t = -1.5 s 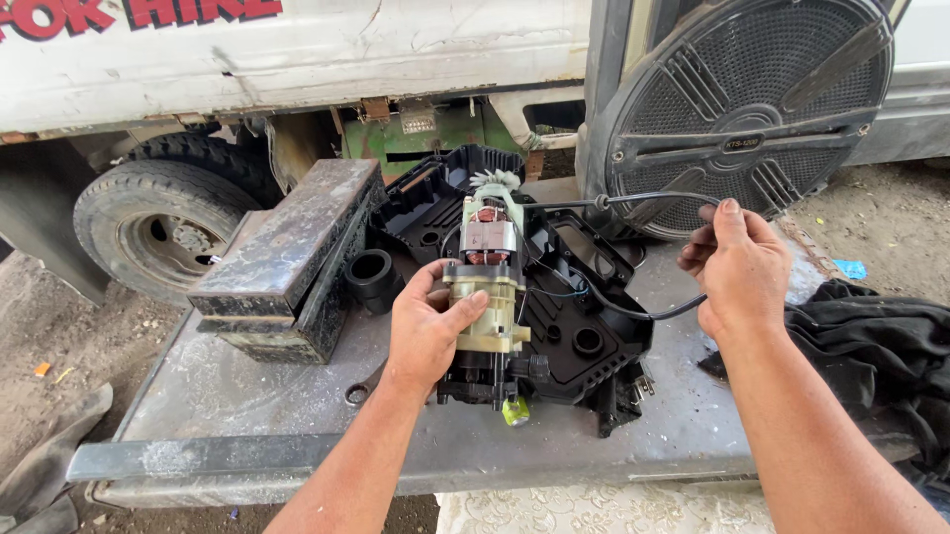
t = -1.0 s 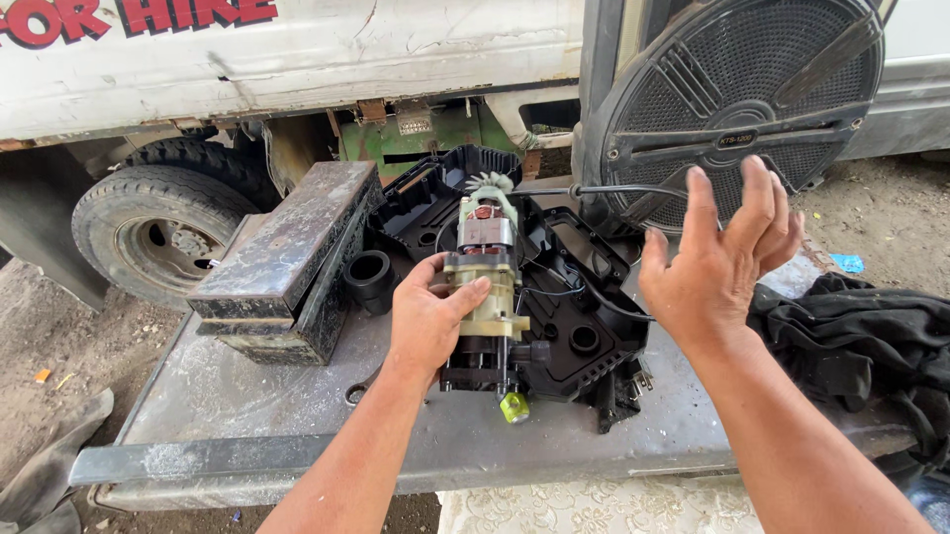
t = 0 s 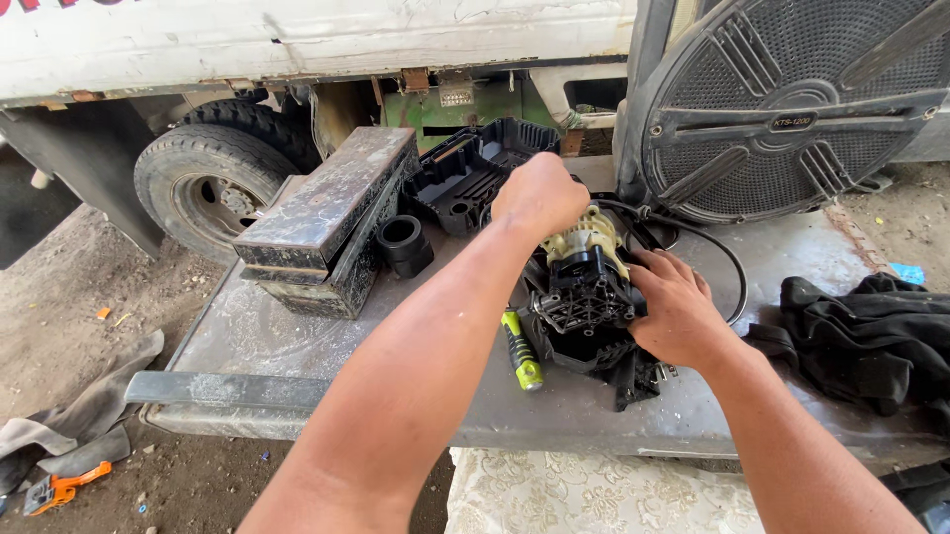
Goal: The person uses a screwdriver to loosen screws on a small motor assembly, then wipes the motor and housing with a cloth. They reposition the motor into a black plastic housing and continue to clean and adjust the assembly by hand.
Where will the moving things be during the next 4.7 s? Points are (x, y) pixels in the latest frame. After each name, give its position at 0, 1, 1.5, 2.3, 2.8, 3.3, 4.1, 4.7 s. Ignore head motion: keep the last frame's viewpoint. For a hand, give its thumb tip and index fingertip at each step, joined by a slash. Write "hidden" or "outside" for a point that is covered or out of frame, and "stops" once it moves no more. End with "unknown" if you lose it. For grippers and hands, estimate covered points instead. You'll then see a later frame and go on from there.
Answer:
motor and pump assembly: (582, 255) (586, 261) (581, 264) (578, 262) (598, 265) (520, 209) (518, 242) (595, 254)
black plastic housing half: (594, 319) (564, 295) (564, 295) (564, 295) (564, 295) (564, 276) (571, 273) (573, 284)
black power cord: (730, 260) (730, 260) (730, 260) (730, 260) (730, 260) (625, 200) (625, 225) (673, 368)
left hand: (565, 191)/(557, 186) (484, 219)/(492, 215) (518, 268)/(515, 247) (569, 233)/(561, 244) (624, 232)/(562, 242) (493, 160)/(528, 173) (514, 201)/(525, 208) (602, 220)/(530, 197)
right hand: (640, 324)/(624, 267) (588, 338)/(619, 237) (587, 331)/(617, 245) (608, 262)/(641, 244) (601, 267)/(623, 242) (630, 231)/(649, 185) (609, 263)/(643, 229) (648, 270)/(659, 257)

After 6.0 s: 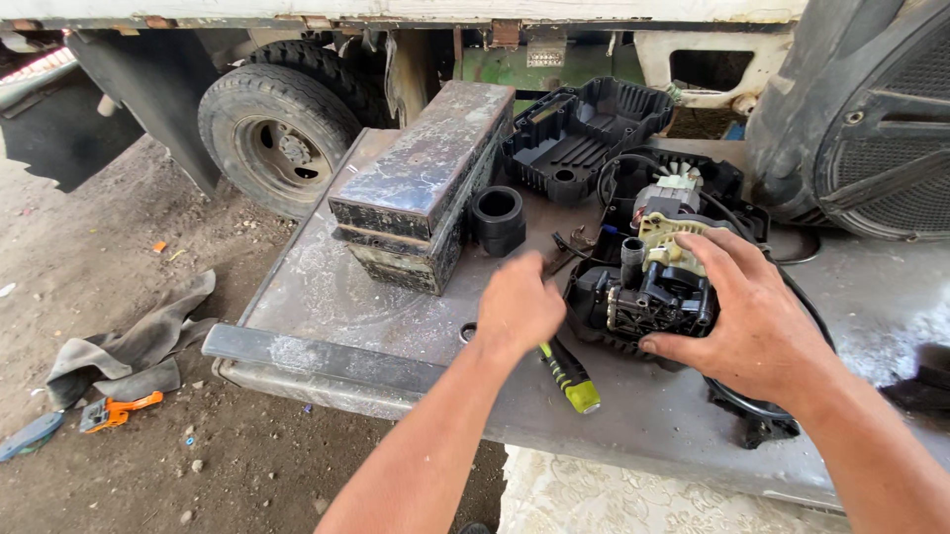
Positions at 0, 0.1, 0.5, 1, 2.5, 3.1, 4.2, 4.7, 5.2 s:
motor and pump assembly: (668, 249) (667, 244) (673, 242) (703, 203) (731, 141) (734, 159) (729, 181) (736, 192) (729, 201)
black plastic housing half: (653, 274) (653, 274) (653, 274) (668, 263) (721, 219) (711, 229) (706, 271) stops
small black cloth: (754, 415) (754, 415) (754, 415) (754, 415) (754, 415) (754, 415) (657, 348) (652, 348) (633, 345)
black power cord: (809, 309) (809, 309) (809, 309) (863, 303) hidden (867, 242) (864, 295) stops
left hand: (547, 277)/(542, 269) (554, 287)/(547, 283) (575, 258)/(562, 280) (626, 228)/(615, 250) (639, 193)/(688, 182) (627, 214)/(677, 193) (636, 264)/(604, 279) (583, 312)/(586, 272) (559, 306)/(572, 293)
right hand: (648, 345)/(689, 229) (648, 343)/(686, 227) (633, 343)/(723, 232) (695, 270)/(739, 199) (743, 178)/(753, 98) (737, 183)/(740, 126) (770, 201)/(756, 162) (772, 208)/(755, 161) (765, 224)/(755, 164)

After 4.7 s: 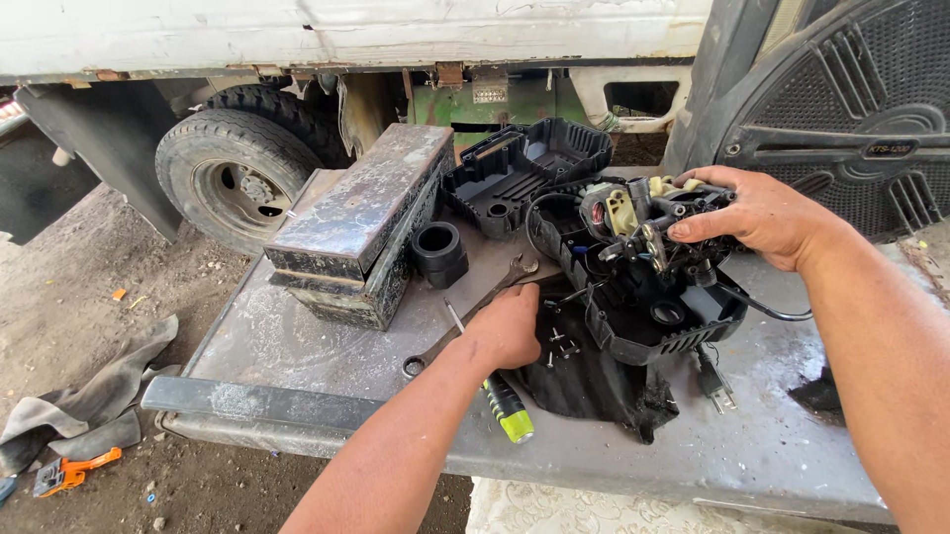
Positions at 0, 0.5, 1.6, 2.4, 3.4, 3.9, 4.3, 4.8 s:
motor and pump assembly: (653, 220) (649, 228) (644, 250) stops
small black cloth: (586, 371) (568, 369) (576, 373) (533, 323) (518, 333) (510, 332) (514, 320) (512, 318)
black power cord: (779, 314) (778, 312) (823, 265) stops
bunch of small screws: (561, 346) (561, 346) (561, 346) hidden hidden (516, 327) (529, 319) (548, 318)
left hand: (525, 339)/(528, 300) (503, 334)/(516, 320) (537, 289)/(532, 260) (507, 317)/(506, 309) (482, 293)/(475, 295) (471, 291)/(464, 293) (473, 286)/(464, 288) (467, 275)/(461, 278)
right hand: (677, 235)/(665, 191) (673, 250)/(666, 193) (673, 335)/(680, 241) (523, 370)/(536, 336) (520, 337)/(523, 329) (511, 337)/(512, 335) (534, 303)/(529, 307) (549, 285)/(547, 304)

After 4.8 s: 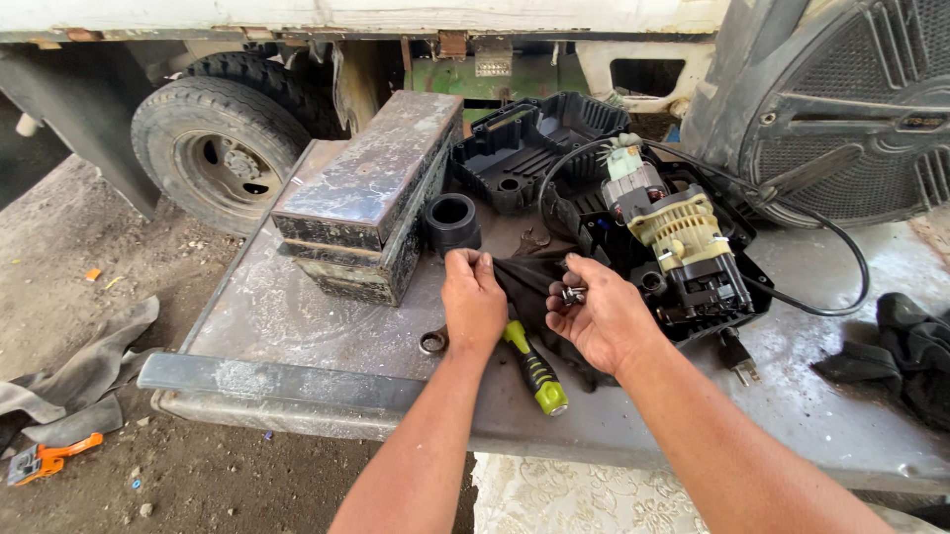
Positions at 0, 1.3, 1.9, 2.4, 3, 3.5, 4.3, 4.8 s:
black plastic housing half: (656, 267) (656, 267) (656, 267) (656, 267) (656, 267) (656, 267) (656, 267) (675, 245)
small black cloth: (531, 297) (485, 223) (487, 253) (492, 261) (541, 231) (497, 157) (566, 227) (609, 185)
black power cord: (852, 248) (852, 248) (852, 248) (852, 248) (852, 248) (852, 248) (845, 242) (894, 253)
bunch of small screws: (573, 295) (562, 271) (541, 266) (537, 256) (550, 262) (567, 269) stops
left hand: (485, 252)/(478, 256) (422, 150)/(428, 161) (454, 206)/(455, 211) (453, 220)/(456, 223) (530, 198)/(511, 164) (491, 153)/(500, 139) (555, 207)/(552, 203) (611, 139)/(617, 131)
right hand: (572, 262)/(570, 281) (565, 250)/(547, 256) (542, 236)/(527, 240) (535, 218)/(522, 228) (553, 232)/(538, 222) (682, 233)/(722, 186) (669, 262)/(711, 194) (695, 298)/(745, 228)

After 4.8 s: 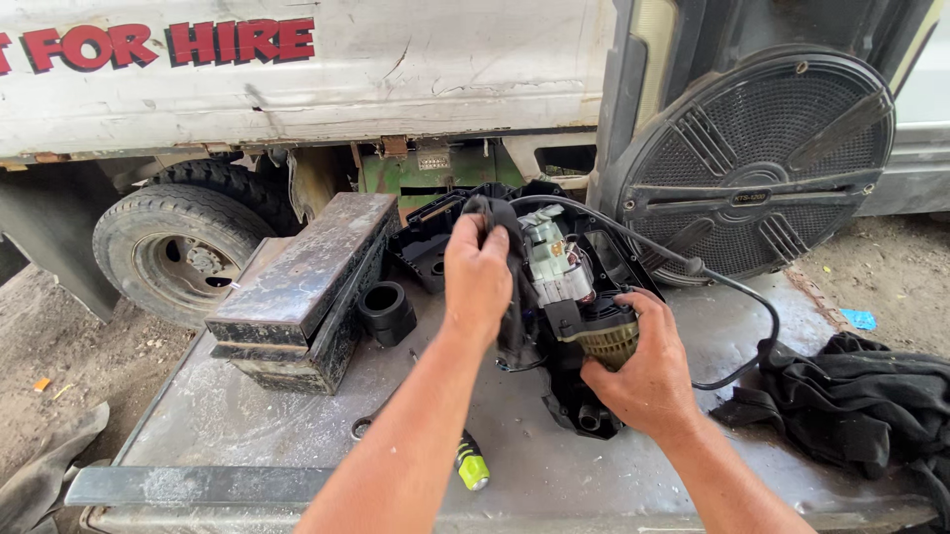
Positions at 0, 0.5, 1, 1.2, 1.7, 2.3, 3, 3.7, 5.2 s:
motor and pump assembly: (586, 311) (596, 317) (613, 331) (616, 328) (674, 323) (679, 315) (661, 295) (645, 300) (644, 294)
black plastic housing half: (579, 311) (577, 307) (568, 286) (564, 284) (560, 266) (547, 264) (546, 261) (545, 264) (539, 256)
small black cloth: (505, 267) (525, 269) (535, 286) (530, 283) (611, 322) (632, 348) (619, 343) (616, 354) (612, 349)
black power cord: (764, 304) (740, 307) (735, 305) (745, 306) (513, 254) (497, 268) (489, 260) (475, 256) (473, 251)
left hand: (501, 229)/(508, 221) (528, 202)/(534, 215) (533, 216)/(542, 226) (488, 216)/(501, 222) (601, 285)/(594, 286) (640, 332)/(619, 335) (623, 329)/(617, 306) (607, 291)/(598, 294) (607, 288)/(595, 299)
right hand: (593, 360)/(625, 295) (594, 364)/(631, 298) (565, 331)/(607, 253) (575, 328)/(612, 259) (662, 354)/(669, 288) (671, 335)/(664, 278) (653, 281)/(656, 235) (672, 247)/(646, 239) (665, 243)/(642, 241)

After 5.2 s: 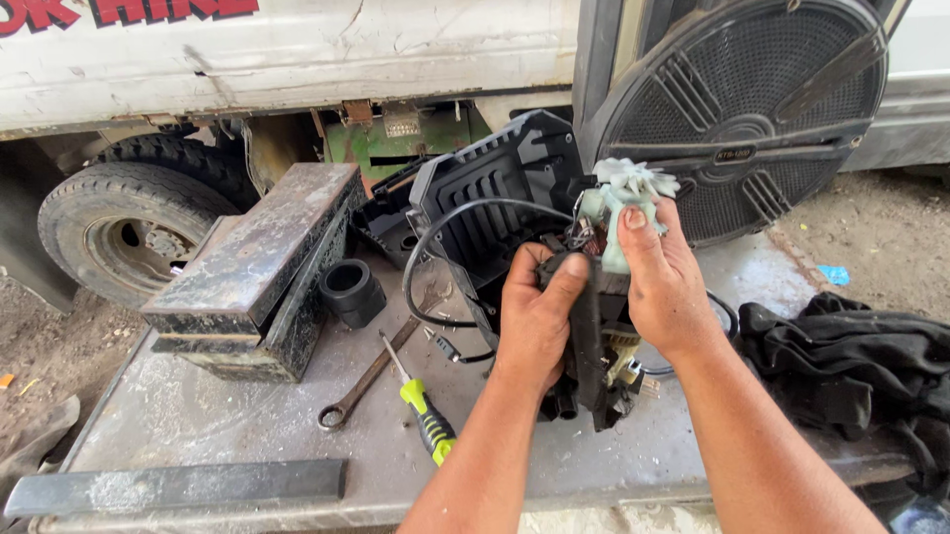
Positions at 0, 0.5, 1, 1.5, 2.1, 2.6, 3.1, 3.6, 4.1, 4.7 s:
motor and pump assembly: (616, 267) (618, 268) (614, 267) (618, 263) (613, 265) (613, 263) (603, 268) (596, 268) (580, 264) (583, 270)
black plastic housing half: (505, 230) (505, 232) (502, 232) (501, 230) (498, 234) (498, 231) (493, 232) (494, 240) (486, 227) (495, 224)
black power cord: (438, 227) (444, 225) (441, 227) (440, 226) (435, 227) (436, 223) (431, 222) (431, 223) (422, 214) (425, 217)
left hand: (577, 262)/(565, 274) (586, 262)/(572, 279) (566, 253)/(568, 273) (590, 266)/(573, 273) (568, 256)/(568, 273) (577, 262)/(568, 273) (546, 243)/(553, 269) (598, 279)/(551, 261) (589, 281)/(540, 260) (546, 281)/(530, 257)
right hand: (637, 211)/(614, 209) (629, 227)/(609, 213) (637, 211)/(609, 210) (630, 216)/(611, 198) (631, 209)/(608, 208) (615, 222)/(599, 203) (623, 204)/(603, 202) (625, 204)/(593, 206) (606, 205)/(583, 205) (599, 205)/(578, 212)

